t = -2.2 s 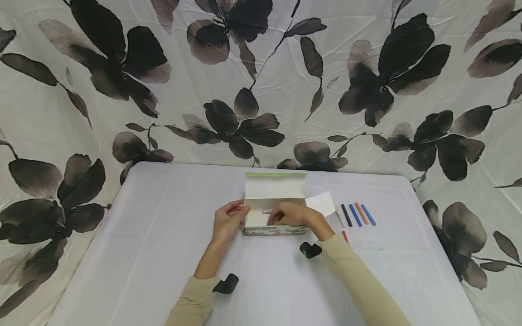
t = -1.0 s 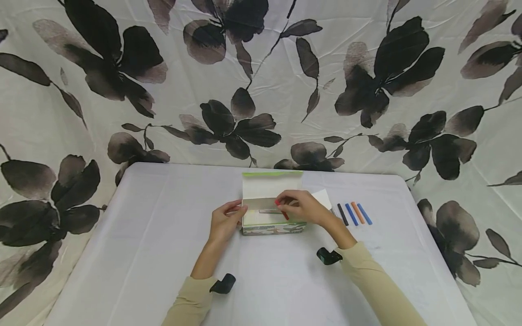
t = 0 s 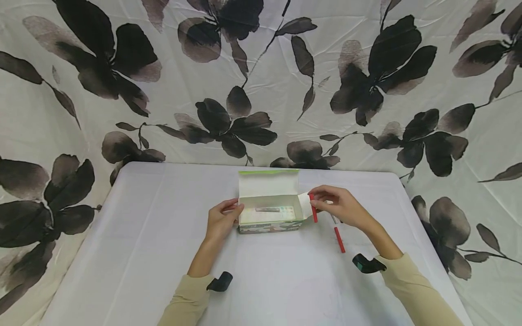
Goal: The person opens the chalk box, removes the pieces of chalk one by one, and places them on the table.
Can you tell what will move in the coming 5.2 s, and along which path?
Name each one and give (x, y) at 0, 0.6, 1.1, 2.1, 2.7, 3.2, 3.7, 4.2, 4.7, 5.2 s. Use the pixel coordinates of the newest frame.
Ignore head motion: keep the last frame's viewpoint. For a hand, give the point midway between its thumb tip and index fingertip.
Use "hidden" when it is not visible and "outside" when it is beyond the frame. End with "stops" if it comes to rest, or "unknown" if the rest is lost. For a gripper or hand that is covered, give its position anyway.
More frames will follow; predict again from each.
red chalk: (313, 207) (332, 215) (340, 221) (347, 238) stops
right hand: (303, 199) (321, 205) (332, 212) (336, 227) (337, 210) (329, 192) (305, 186) (283, 192) (266, 207) (261, 218)

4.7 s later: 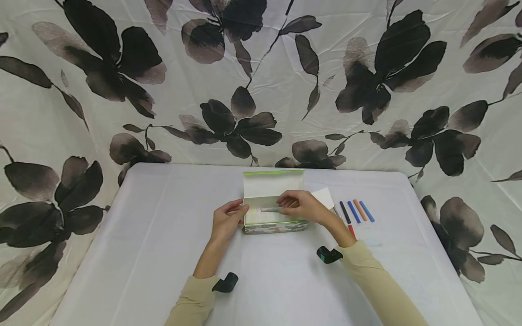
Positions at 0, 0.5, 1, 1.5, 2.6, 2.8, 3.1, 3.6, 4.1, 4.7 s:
pale yellow chalk: hidden hidden hidden hidden (300, 204) (309, 201) (320, 201) (338, 207) (352, 217) (362, 232)
right hand: (271, 207) (266, 219) (265, 223) (265, 221) (289, 193) (297, 191) (309, 191) (328, 196) (342, 208) (351, 221)

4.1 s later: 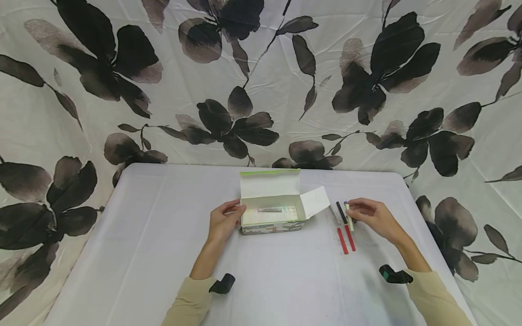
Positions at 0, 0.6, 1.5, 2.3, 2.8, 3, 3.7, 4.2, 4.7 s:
pale yellow chalk: (349, 217) (359, 232) stops
right hand: (339, 208) (348, 221) (348, 220) (333, 191) (313, 184) (302, 185) (276, 199) (265, 210) (263, 212)

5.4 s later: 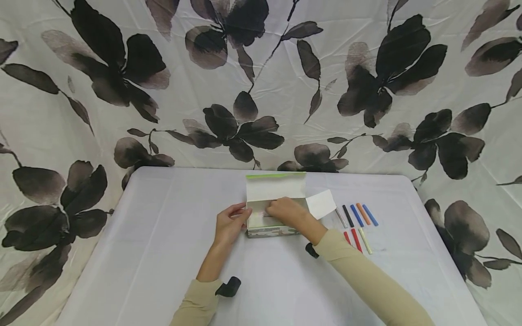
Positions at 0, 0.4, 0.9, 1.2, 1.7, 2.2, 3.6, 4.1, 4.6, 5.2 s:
gray chalk: (270, 215) (270, 215) (269, 215) (276, 214) (287, 205) (303, 197) (358, 211) (369, 224) (373, 238) (374, 239)
right hand: (265, 213) (267, 212) (266, 213) (267, 214) (277, 204) (294, 196) (349, 208) (358, 221) (362, 232) (360, 228)

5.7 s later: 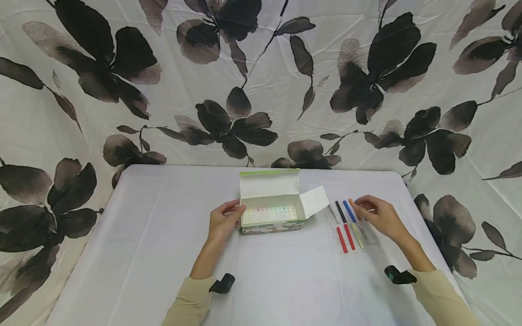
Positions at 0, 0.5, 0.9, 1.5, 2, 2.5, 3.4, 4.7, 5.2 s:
green chalk: hidden hidden hidden hidden hidden hidden hidden (280, 202) (299, 192)
right hand: (347, 205) (332, 191) (316, 187) (288, 195) (271, 207) (264, 217) (263, 223) (275, 204) (292, 195)

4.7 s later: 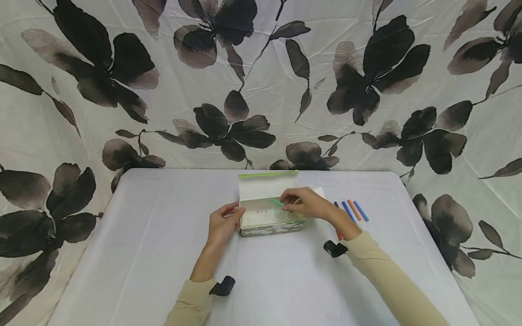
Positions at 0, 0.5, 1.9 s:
green chalk: (279, 204) (297, 194) (349, 199)
right hand: (274, 206) (290, 197) (341, 200)

